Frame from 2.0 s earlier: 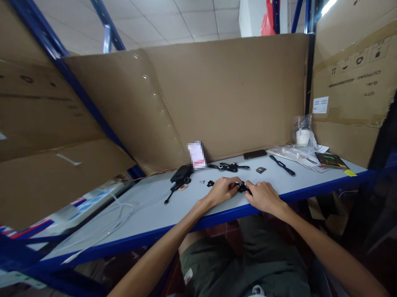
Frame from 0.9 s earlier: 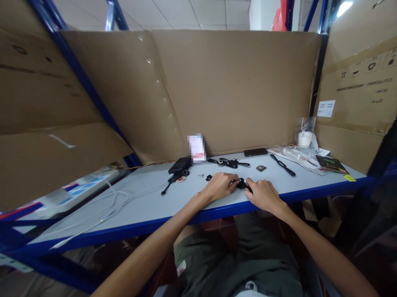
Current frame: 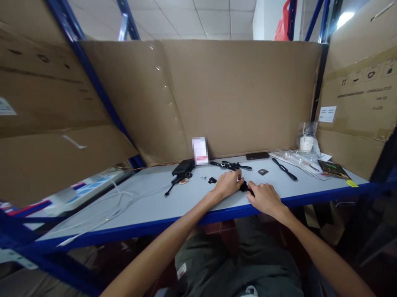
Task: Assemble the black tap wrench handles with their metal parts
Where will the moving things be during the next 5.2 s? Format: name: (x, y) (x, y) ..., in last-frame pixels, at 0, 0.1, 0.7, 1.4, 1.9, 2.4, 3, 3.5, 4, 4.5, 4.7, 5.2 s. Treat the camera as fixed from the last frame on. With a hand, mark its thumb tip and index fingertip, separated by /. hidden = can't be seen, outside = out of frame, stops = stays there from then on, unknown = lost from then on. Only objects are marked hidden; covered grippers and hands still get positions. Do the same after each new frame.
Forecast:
black smartwatch with strap: (244, 186) (244, 186) (245, 185) (244, 186) (246, 185) (246, 186) (246, 185) (244, 185) (246, 185) (244, 184) (244, 185) (246, 178)
left hand: (241, 178)/(240, 180) (241, 178)/(241, 179) (244, 184)/(245, 182) (241, 184)/(242, 183) (244, 184)/(245, 182) (243, 181)/(240, 186) (247, 181)/(243, 181) (240, 183)/(245, 181) (245, 182)/(245, 180) (243, 185)/(242, 184) (243, 179)/(241, 183) (233, 174)/(232, 178)

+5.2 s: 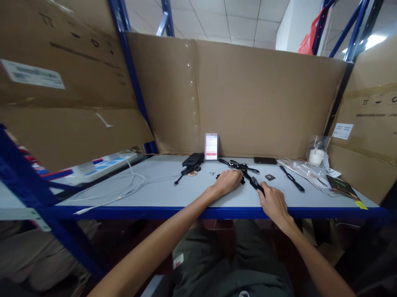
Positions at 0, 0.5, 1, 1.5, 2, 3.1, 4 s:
black smartwatch with strap: (254, 181) (256, 180) (282, 178) (281, 177) (279, 179) (288, 177) (284, 178)
small square metal plate: hidden hidden (261, 185) (252, 193) (213, 181) (214, 178) (214, 178)
small black plastic part: (242, 181) (234, 180) (236, 180) (233, 180) (234, 180) (268, 183) hidden
left hand: (241, 175)/(239, 179) (233, 173)/(232, 175) (238, 178)/(241, 172) (265, 214)/(264, 196) (235, 192)/(235, 182) (263, 194)/(262, 184) (240, 183)/(241, 173)
right hand: (260, 190)/(260, 188) (264, 185)/(262, 183) (286, 182)/(285, 179) (286, 183)/(285, 180) (286, 184)/(285, 181) (297, 180)/(293, 181) (293, 180)/(289, 180)

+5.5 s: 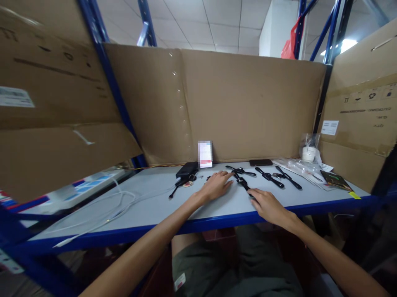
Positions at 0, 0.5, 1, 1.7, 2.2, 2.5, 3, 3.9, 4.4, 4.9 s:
black smartwatch with strap: (243, 182) (252, 188) stops
left hand: (231, 180)/(234, 173) (250, 185)/(244, 189) (245, 185)/(248, 186) (241, 192)/(247, 189) (241, 191)/(248, 187) (240, 191)/(250, 187) (240, 190)/(248, 186) (240, 190)/(246, 187) (240, 191)/(250, 187) (241, 192)/(247, 190)
right hand: (252, 199)/(245, 193) (258, 193)/(256, 190) stops

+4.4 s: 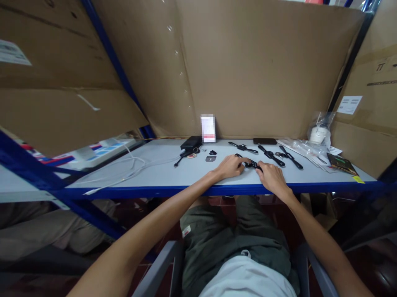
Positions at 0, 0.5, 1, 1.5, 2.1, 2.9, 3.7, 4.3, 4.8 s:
black smartwatch with strap: (251, 163) (251, 164) (251, 163) (252, 163) (253, 163) (255, 158) (258, 161) (266, 164) (269, 156)
small square metal plate: hidden hidden hidden hidden (248, 168) (255, 165) hidden hidden (265, 158)
left hand: (240, 166)/(250, 163) (241, 167)/(247, 166) (245, 164)/(250, 161) (249, 165)/(245, 167) (243, 161)/(243, 160) (240, 158)/(245, 155) (247, 166)/(252, 163) (223, 157)/(225, 158) (231, 157)/(232, 155)
right hand: (258, 170)/(258, 167) (257, 170)/(258, 168) (258, 169)/(258, 168) (257, 171)/(257, 168) (259, 170)/(258, 162) (260, 170)/(257, 164) (263, 170)/(257, 167) (272, 172)/(268, 167) (274, 168)/(268, 163)

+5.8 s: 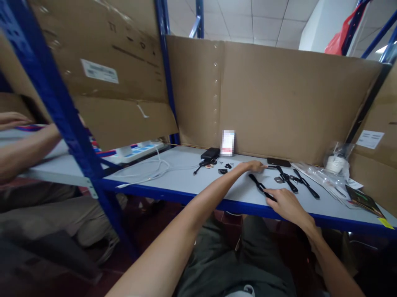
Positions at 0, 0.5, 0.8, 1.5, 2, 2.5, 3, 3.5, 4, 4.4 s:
black smartwatch with strap: (261, 187) (229, 167) stops
black smartwatch with strap: (265, 167) (262, 171) (261, 176) (257, 179) (256, 182) stops
left hand: (264, 172)/(263, 168) (261, 174)/(264, 173) (260, 173)/(261, 173) (259, 178)/(256, 175) (259, 179)/(256, 178) (257, 180)/(253, 180) (255, 180)/(252, 177) (251, 177)/(252, 178) (247, 179)/(254, 176) (243, 183)/(253, 179)
right hand: (268, 197)/(262, 190) (267, 183)/(266, 177) (263, 188)/(263, 184) (256, 198)/(260, 186) (259, 198)/(262, 187) (259, 198)/(262, 188) (257, 198)/(260, 188) stops

